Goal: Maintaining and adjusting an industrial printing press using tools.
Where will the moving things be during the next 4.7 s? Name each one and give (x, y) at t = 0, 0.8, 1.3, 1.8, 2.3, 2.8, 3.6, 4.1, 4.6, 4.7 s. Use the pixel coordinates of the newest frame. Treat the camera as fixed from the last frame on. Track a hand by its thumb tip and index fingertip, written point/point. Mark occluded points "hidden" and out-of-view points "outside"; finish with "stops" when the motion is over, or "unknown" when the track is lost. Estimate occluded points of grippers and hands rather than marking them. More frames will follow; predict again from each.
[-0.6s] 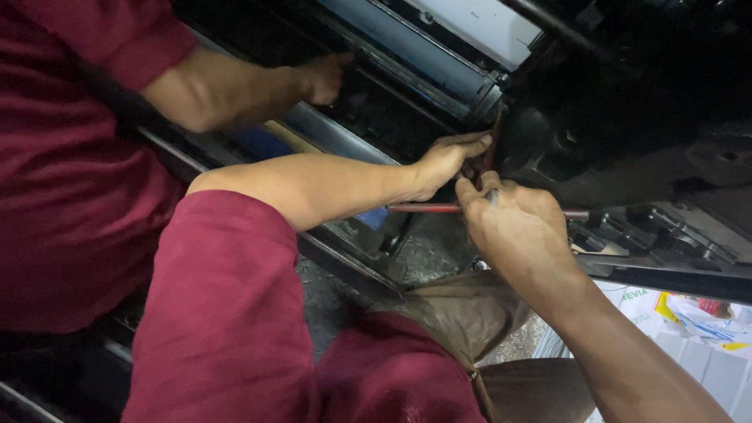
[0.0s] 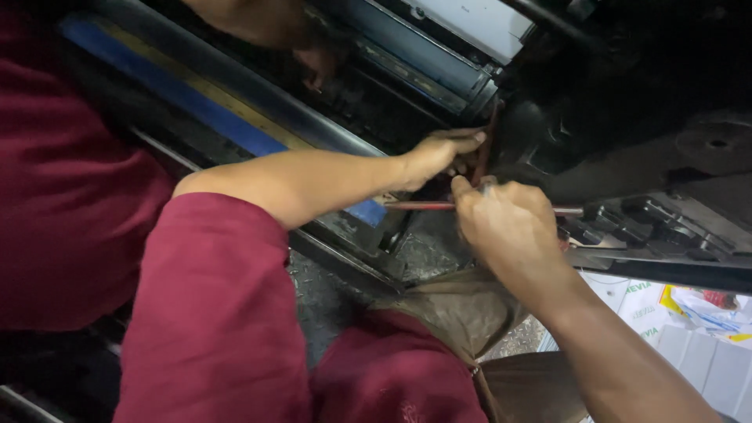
red T-handle socket wrench: (479, 202) (473, 203) (475, 203) (476, 200) (483, 214) (471, 207) (461, 214) (479, 213) (481, 209) (474, 212)
left hand: (479, 136)/(488, 136) (445, 231)/(450, 249) (417, 203)/(403, 224) (443, 244)/(478, 238) (426, 197)/(415, 217) (444, 243)/(472, 244) (429, 197)/(445, 213) (464, 195)/(447, 232) (432, 235)/(464, 222) (442, 267)/(477, 248)
right hand: (470, 205)/(462, 179) (461, 191)/(497, 171) (463, 215)/(474, 176) (483, 203)/(494, 153) (480, 230)/(496, 216) (484, 209)/(493, 151) (455, 219)/(491, 199) (478, 219)/(490, 197) (485, 204)/(515, 186) (475, 209)/(477, 173)

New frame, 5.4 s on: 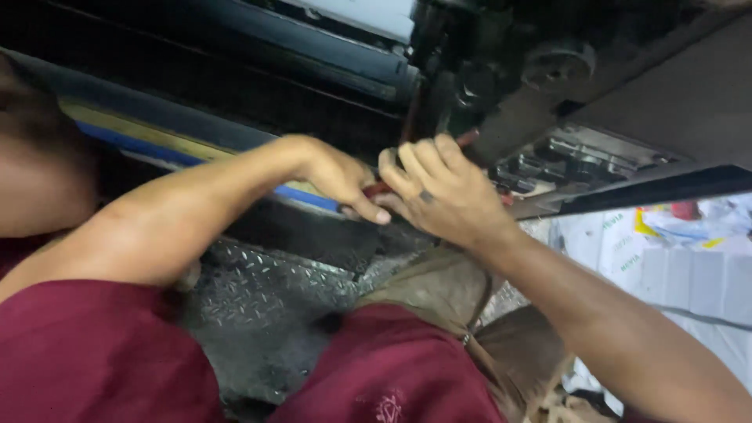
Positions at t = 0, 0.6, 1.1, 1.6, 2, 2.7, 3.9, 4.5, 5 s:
red T-handle socket wrench: (408, 172) (406, 161) (408, 164) (416, 193) (547, 277) (517, 274) (410, 305) (420, 296) (391, 247)
left hand: (385, 222)/(366, 215) (356, 164)/(358, 150) (317, 145)/(325, 120) (310, 160)/(316, 145) (278, 240)/(281, 215) (374, 330)/(410, 292) (370, 245)/(375, 241) (316, 235)/(307, 215) (328, 248)/(321, 227)
right hand: (381, 187)/(396, 151) (402, 171)/(408, 158) (413, 168)/(405, 154) (426, 211)/(403, 183) (540, 295)/(547, 259) (503, 288)/(511, 263) (390, 312)/(400, 301) (395, 298)/(406, 279) (368, 253)/(374, 249)

